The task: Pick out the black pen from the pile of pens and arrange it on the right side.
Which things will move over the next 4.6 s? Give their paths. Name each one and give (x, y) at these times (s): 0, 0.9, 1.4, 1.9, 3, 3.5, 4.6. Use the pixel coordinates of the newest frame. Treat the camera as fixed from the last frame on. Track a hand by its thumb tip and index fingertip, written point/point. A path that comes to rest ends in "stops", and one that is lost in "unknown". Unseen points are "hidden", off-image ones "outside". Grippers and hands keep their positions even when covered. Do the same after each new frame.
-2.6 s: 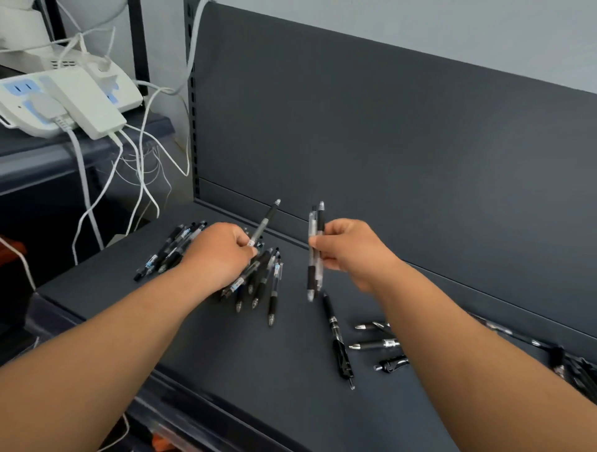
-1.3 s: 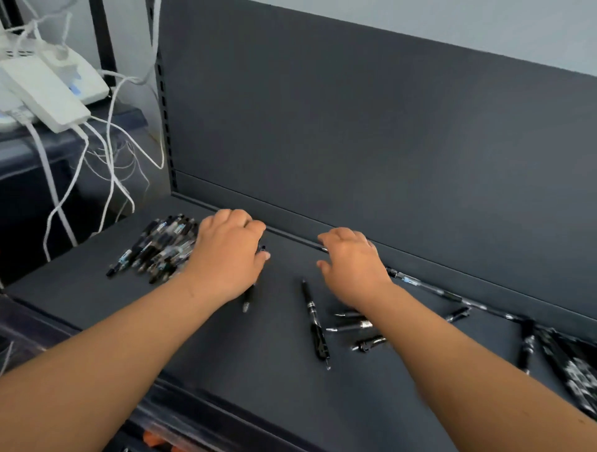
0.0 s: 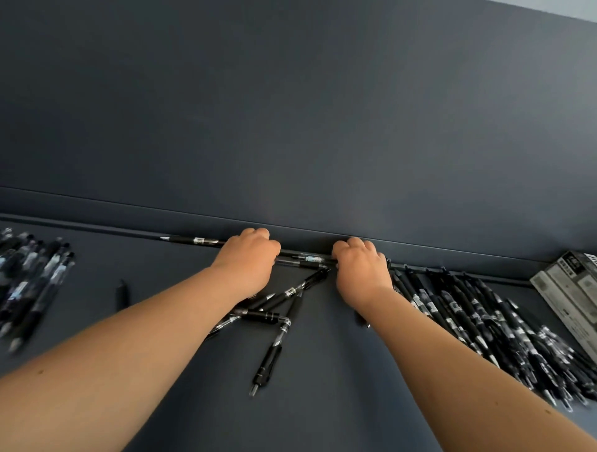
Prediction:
grey translucent pen: (291, 262) (114, 230) outside hidden hidden hidden hidden
translucent pen with blue label: (315, 259) (180, 239) (18, 271) (11, 279) hidden hidden hidden
black click pen: (198, 241) (198, 241) (198, 241) (198, 241) (230, 241) (290, 282) (243, 303)
black click pen: (123, 298) (123, 298) (123, 298) (123, 298) (123, 298) (218, 296) hidden
small cluster of black pens: (266, 304) (266, 304) (266, 304) (266, 304) (266, 304) (230, 312) (225, 304)
left hand: (267, 253)/(272, 254) (92, 247)/(98, 252) outside outside (154, 284)/(153, 265) (237, 299)/(221, 263) (217, 291)/(216, 270)
right hand: (350, 264)/(337, 253) (177, 244)/(181, 243) (15, 280)/(19, 275) (39, 269)/(20, 266) (251, 245)/(254, 245) (317, 287)/(302, 285) (267, 297)/(260, 295)

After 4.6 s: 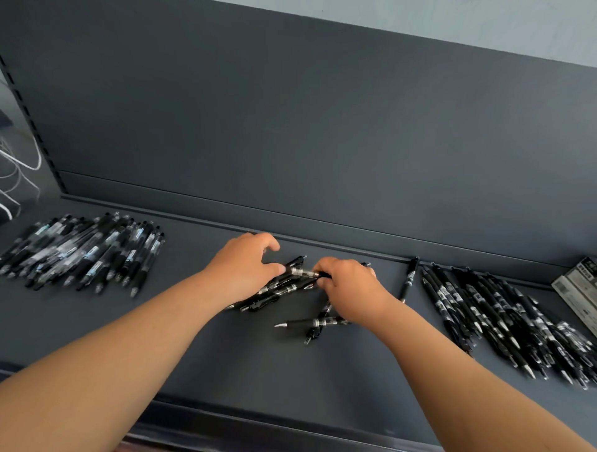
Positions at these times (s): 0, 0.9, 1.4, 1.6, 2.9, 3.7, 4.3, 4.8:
black click pen: (315, 322) (323, 347) (362, 287) (369, 283) hidden hidden hidden hidden
small cluster of black pens: (269, 292) (286, 295) (323, 294) (356, 287) outside hidden hidden hidden
left hand: (282, 263)/(280, 248) (271, 275)/(262, 274) (330, 296)/(303, 265) (343, 309)/(326, 258) (472, 325)/(436, 284) (569, 339)/(527, 293) (568, 349)/(536, 315) (570, 343)/(552, 323)
right hand: (320, 272)/(313, 272) (326, 343)/(325, 341) (362, 286)/(369, 265) (374, 290)/(383, 264) (506, 332)/(511, 307) (580, 340)/(583, 318) (569, 332)/(562, 320) (565, 339)/(559, 328)

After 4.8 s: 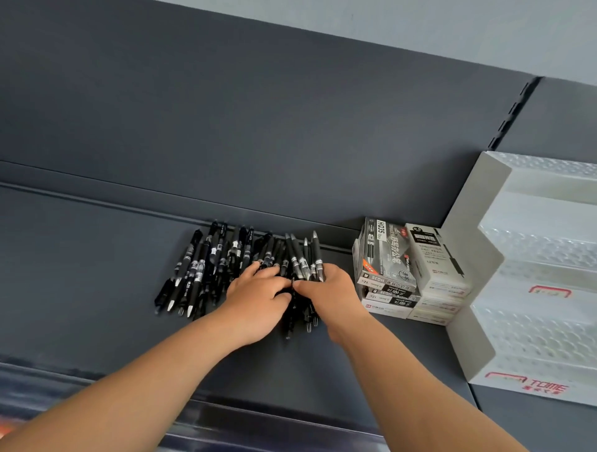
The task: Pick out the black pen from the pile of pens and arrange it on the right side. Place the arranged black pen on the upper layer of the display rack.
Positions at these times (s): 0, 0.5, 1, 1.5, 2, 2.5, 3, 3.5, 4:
black click pen: (317, 261) (312, 244) (334, 276) (334, 215) (436, 205) (536, 219) outside (554, 214) (552, 212)
black click pen: (307, 261) (304, 242) (331, 268) (332, 211) (443, 201) (554, 205) (555, 211) (587, 216) outside
black click pen: (300, 261) (300, 242) (332, 275) (330, 214) (397, 202) (466, 194) (465, 197) (481, 201) (494, 202)
black click pen: hidden (298, 251) (338, 271) (328, 220) (388, 207) (456, 201) (456, 201) (471, 206) (485, 206)
black click pen: (295, 261) (291, 240) (331, 281) (326, 216) (381, 199) (447, 191) (447, 188) (462, 195) (475, 195)
left hand: (288, 286)/(295, 272) (309, 237)/(312, 247) (284, 248)/(326, 228) (320, 233)/(317, 228) (408, 235)/(407, 237) (488, 218)/(481, 222) (490, 219)/(477, 220) (504, 225)/(495, 226) (520, 226)/(508, 226)
right hand: (293, 285)/(298, 277) (293, 265)/(286, 260) (313, 254)/(300, 248) (386, 191)/(344, 226) (421, 197)/(435, 206) (529, 183)/(526, 185) (589, 156)/(594, 157) (536, 189)/(538, 197) (525, 191)/(527, 201)

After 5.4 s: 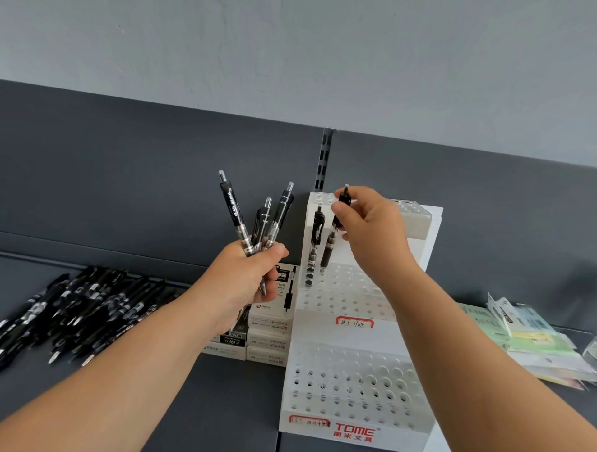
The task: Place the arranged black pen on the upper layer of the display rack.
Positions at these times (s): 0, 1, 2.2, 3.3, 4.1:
black click pen: (275, 228) (310, 230) (341, 239) stops
black click pen: (259, 238) (276, 235) (283, 234) (347, 240) (356, 245)
black click pen: (240, 226) (261, 223) (282, 221) (324, 224) (307, 225)
left hand: (283, 245)/(286, 253) (303, 250)/(304, 256) (294, 234)/(287, 259) (334, 247)/(342, 252) (296, 242)/(302, 254)
right hand: (338, 200)/(334, 193) (331, 208)/(327, 219) (343, 226)/(344, 235) (358, 221)/(358, 226) (362, 224)/(363, 225)

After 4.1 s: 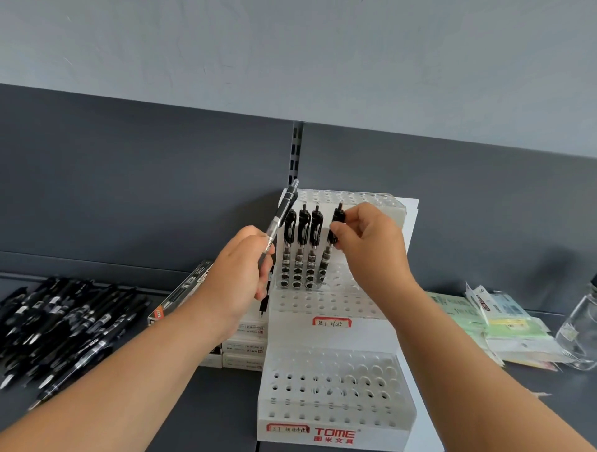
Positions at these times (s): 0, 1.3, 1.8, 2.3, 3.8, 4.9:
black click pen: (276, 224) (356, 220) (341, 238) (343, 230) stops
left hand: (265, 242)/(272, 255) (315, 307)/(305, 255) (303, 303)/(305, 258) (269, 277)/(260, 224) (61, 332)/(75, 294) (58, 331)/(75, 297)
right hand: (335, 220)/(337, 221) (370, 191)/(363, 192) (347, 221)/(344, 227) (325, 208)/(335, 188) (82, 332)/(130, 317) (76, 318)/(88, 301)

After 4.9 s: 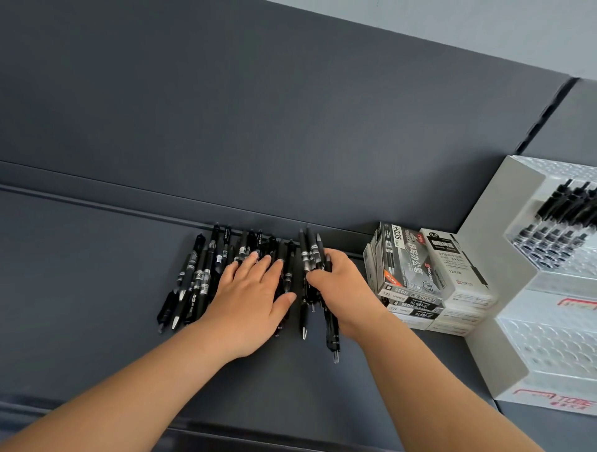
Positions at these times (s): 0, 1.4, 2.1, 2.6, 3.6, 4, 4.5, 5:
black click pen: (330, 308) (476, 255) outside outside outside outside outside outside
black click pen: (317, 272) (397, 223) (568, 287) outside outside outside outside outside
bunch of black pens: (309, 270) (384, 214) (564, 261) outside outside outside outside outside
left hand: (290, 287)/(280, 252) (404, 192)/(405, 198) outside/(595, 250) outside outside outside outside outside
right hand: (307, 277)/(300, 258) (488, 207)/(492, 202) outside outside outside outside outside outside

